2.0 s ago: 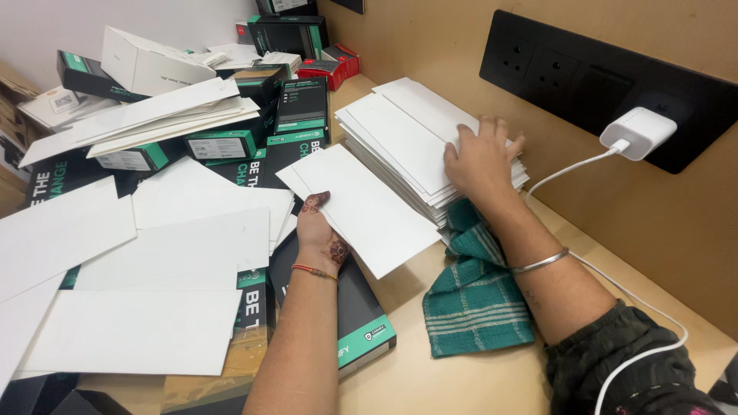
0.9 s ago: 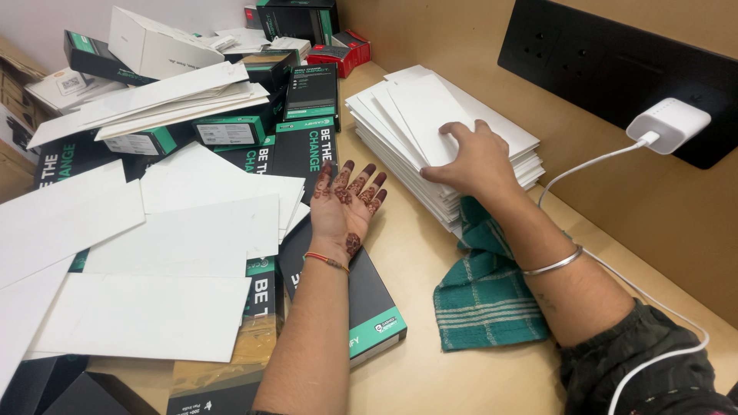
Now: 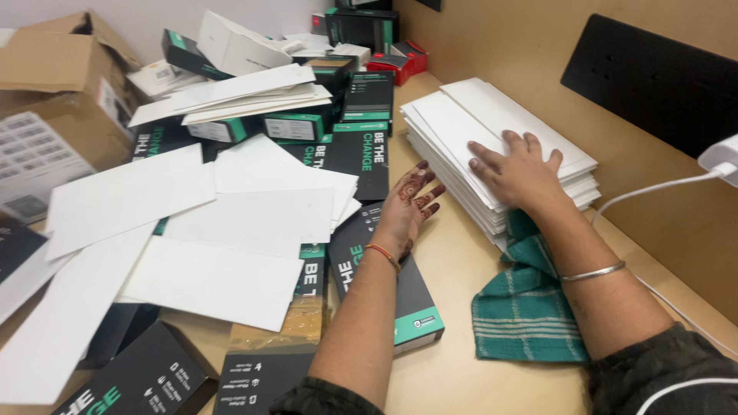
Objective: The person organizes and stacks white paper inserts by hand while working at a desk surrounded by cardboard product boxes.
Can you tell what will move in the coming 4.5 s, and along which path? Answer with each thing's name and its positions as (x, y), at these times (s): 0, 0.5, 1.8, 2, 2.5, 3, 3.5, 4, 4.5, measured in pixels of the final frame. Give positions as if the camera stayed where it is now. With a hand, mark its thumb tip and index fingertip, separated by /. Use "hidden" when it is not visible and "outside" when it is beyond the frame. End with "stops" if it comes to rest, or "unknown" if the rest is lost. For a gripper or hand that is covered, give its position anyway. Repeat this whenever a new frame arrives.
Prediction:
stack of white paper inserts: (210, 282) (210, 282) (191, 284) (213, 275) (209, 284) (207, 282) (328, 279) (199, 342) outside
white paper insert: (72, 311) (72, 311) (72, 311) (72, 311) (78, 308) outside (116, 333) (47, 380) (76, 355)
white paper insert: hidden hidden hidden hidden hidden (14, 288) (200, 277) (193, 288) (184, 302)
left hand: (418, 176)/(427, 163) (361, 226)/(362, 202) (77, 382)/(80, 356) outside outside outside (181, 349)/(150, 341) (88, 320)/(191, 293) outside
right hand: (471, 166)/(471, 147) (405, 237)/(407, 203) (226, 336)/(252, 266) (230, 338)/(247, 266) (227, 342)/(248, 270) (220, 353)/(245, 285) (397, 361)/(361, 268) (250, 339)/(92, 339) outside/(85, 346)

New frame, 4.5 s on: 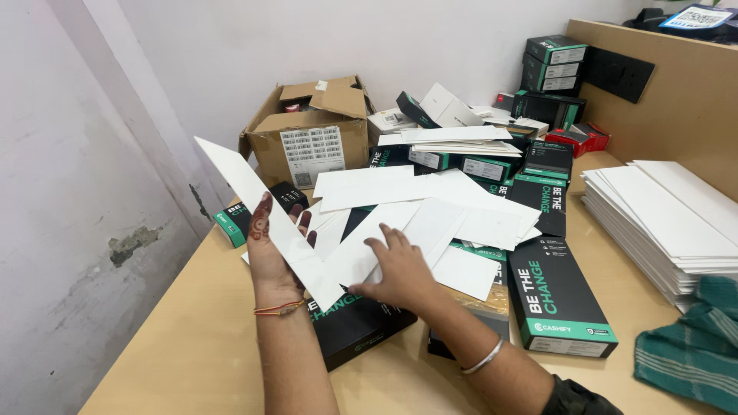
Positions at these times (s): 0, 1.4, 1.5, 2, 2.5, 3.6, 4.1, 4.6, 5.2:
stack of white paper inserts: (271, 221) (380, 221) (376, 225) (352, 221) (340, 215) (336, 218) (377, 238) (364, 238) (343, 228)
white paper insert: (371, 240) (380, 218) (376, 222) (352, 221) (341, 215) (336, 218) (377, 238) hidden hidden
white paper insert: (429, 234) hidden hidden hidden hidden (435, 209) (476, 183) (400, 227) (343, 225)
white paper insert: hidden hidden hidden hidden hidden hidden hidden (427, 224) (451, 224)
left hand: (263, 202)/(274, 196) (327, 203)/(365, 180) (329, 197)/(368, 182) (328, 208)/(354, 194) (309, 210)/(327, 190) (273, 204)/(321, 171) (331, 206)/(365, 192) (320, 212)/(356, 187) (329, 210)/(345, 199)
right hand: (355, 292)/(367, 240) (444, 261)/(407, 224) (450, 266)/(402, 232) (386, 290)/(387, 236) (406, 267)/(408, 244) (441, 229)/(429, 226) (491, 185)/(497, 190) (435, 234)/(451, 228) (493, 251)/(462, 234)

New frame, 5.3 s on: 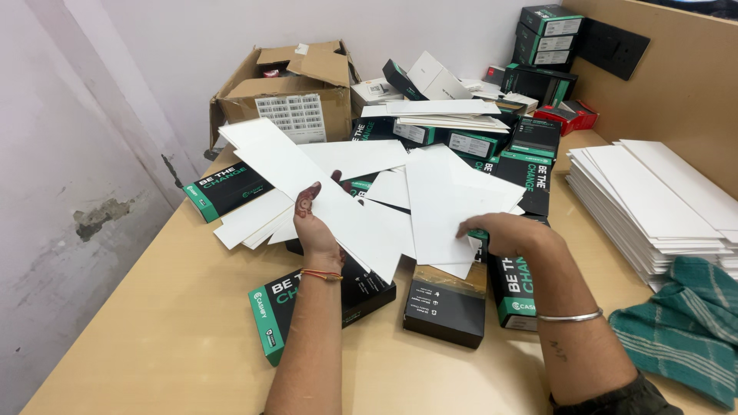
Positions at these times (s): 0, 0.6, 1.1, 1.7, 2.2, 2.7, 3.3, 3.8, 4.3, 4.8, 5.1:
stack of white paper inserts: (317, 198) (375, 164) (324, 205) (356, 223) (344, 228) (338, 225) (336, 226) (350, 229) (354, 229) (344, 227) (333, 223)
white paper insert: (317, 194) (375, 164) (324, 205) hidden hidden hidden hidden hidden hidden hidden hidden
white paper insert: (438, 213) (441, 212) (432, 200) (359, 220) (344, 228) (338, 225) (336, 226) (350, 229) hidden hidden hidden
white paper insert: (398, 231) (398, 231) (398, 231) (398, 231) (398, 231) (421, 240) (423, 237) (460, 210) (358, 225) (344, 224) (332, 223)
left hand: (314, 187)/(325, 174) (382, 224)/(363, 168) (293, 201)/(334, 184) (323, 210)/(354, 198) (301, 221)/(332, 198) (293, 219)/(325, 188) (288, 223)/(319, 191) (306, 214)/(335, 196) (313, 217)/(343, 199) (305, 218)/(339, 198) (317, 207)/(337, 196)
right hand: (501, 244)/(458, 229) (438, 247)/(451, 224) (416, 241)/(451, 216) (375, 255)/(389, 232) (399, 227)/(404, 219) (416, 257)/(418, 235) (427, 258)/(431, 224) (481, 225)/(484, 210) (374, 265)/(393, 238) (374, 283)/(378, 233) (377, 268)/(373, 226)

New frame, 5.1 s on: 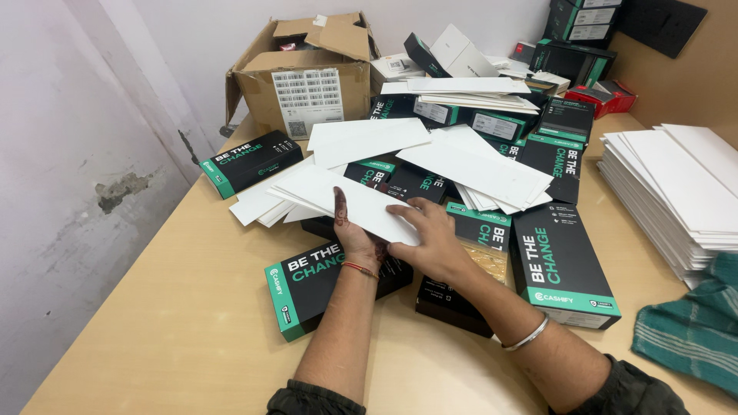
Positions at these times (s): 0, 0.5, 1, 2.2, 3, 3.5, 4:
stack of white paper inserts: (349, 205) (345, 207) (364, 207) (360, 204) (354, 186) (366, 218) (352, 206)
white paper insert: (349, 205) (347, 208) (369, 209) (368, 203) hidden hidden hidden
white paper insert: (473, 173) (473, 173) (473, 173) (436, 182) (360, 184) (370, 218) (358, 207)
left hand: (333, 189)/(354, 178) (326, 196)/(355, 180) (363, 195)/(396, 181) (323, 192)/(357, 179) (354, 188)/(382, 176) (288, 212)/(322, 181) (314, 197)/(343, 176)
right hand: (393, 253)/(390, 210) (400, 242)/(405, 187) (440, 198)/(454, 185) (450, 214)/(459, 186) (401, 263)/(403, 210) (425, 261)/(409, 218) (403, 256)/(402, 218)

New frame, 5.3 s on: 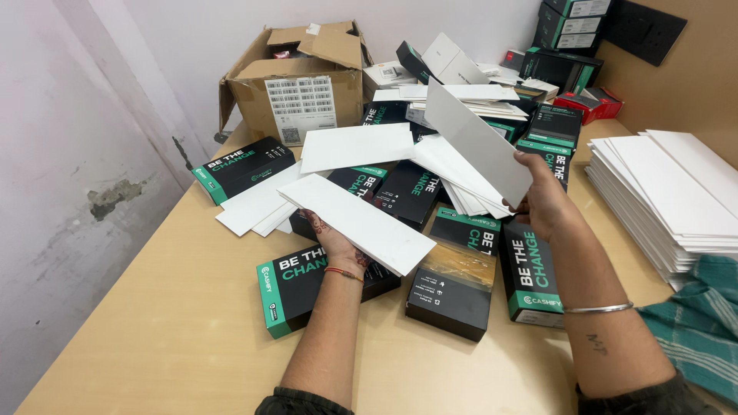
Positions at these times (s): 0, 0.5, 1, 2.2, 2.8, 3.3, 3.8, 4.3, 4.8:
stack of white paper inserts: (356, 222) (349, 219) (342, 219) (388, 185) (601, 150) (715, 174) (704, 176) (712, 173) (713, 177)
white paper insert: (477, 143) (349, 219) (342, 219) (392, 181) (612, 148) (725, 171) (708, 175) stops
left hand: (301, 208)/(332, 185) (302, 214)/(330, 189) (296, 209)/(323, 188) (420, 202)/(436, 170) (631, 144)/(629, 148) (693, 221)/(652, 180) (698, 256)/(650, 184) (701, 254)/(648, 175) (566, 231)/(544, 182)
right hand: (519, 155)/(505, 177) (373, 264)/(377, 230) (379, 266)/(384, 221) (457, 295)/(479, 205) (636, 245)/(675, 200) (715, 201)/outside (716, 199)/outside (715, 198)/outside (593, 228)/(607, 206)

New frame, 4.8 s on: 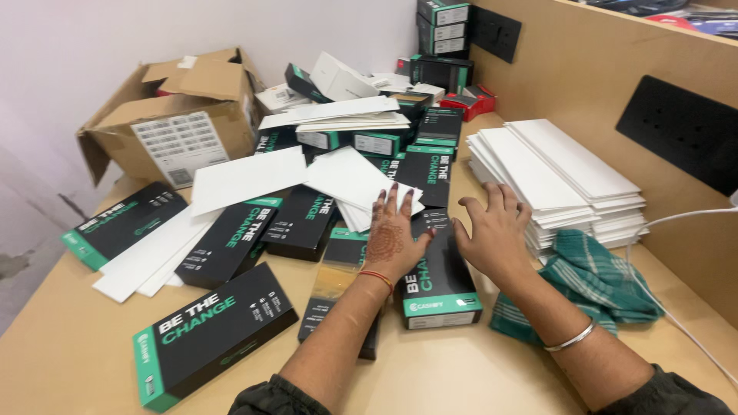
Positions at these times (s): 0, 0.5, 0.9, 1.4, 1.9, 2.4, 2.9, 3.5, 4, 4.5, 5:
white paper insert: (360, 181) (350, 181) (351, 185) (315, 168) (268, 208) (355, 201) (333, 204) (332, 207) (333, 203) (318, 206) (341, 199)
white paper insert: (248, 188) (248, 188) (248, 188) (248, 188) (248, 188) (248, 188) (243, 197) (247, 208) (249, 204) (246, 165) (340, 202)
left hand: (433, 231)/(408, 189) (283, 232)/(273, 208) (274, 226)/(269, 214) (262, 214)/(274, 209) (250, 206)/(272, 219) (282, 221)/(269, 207) (280, 203)/(276, 196) (306, 222)/(298, 200) (309, 219)/(286, 199) (263, 196)/(271, 200) (297, 196)/(311, 179)
right hand: (455, 225)/(463, 203) (357, 222)/(383, 191) (367, 225)/(392, 202) (329, 208)/(365, 177) (279, 235)/(287, 231) (324, 231)/(342, 206) (318, 241)/(344, 202) (322, 245)/(346, 200) (322, 240)/(343, 192) (320, 223)/(326, 187) (322, 215)/(349, 191)

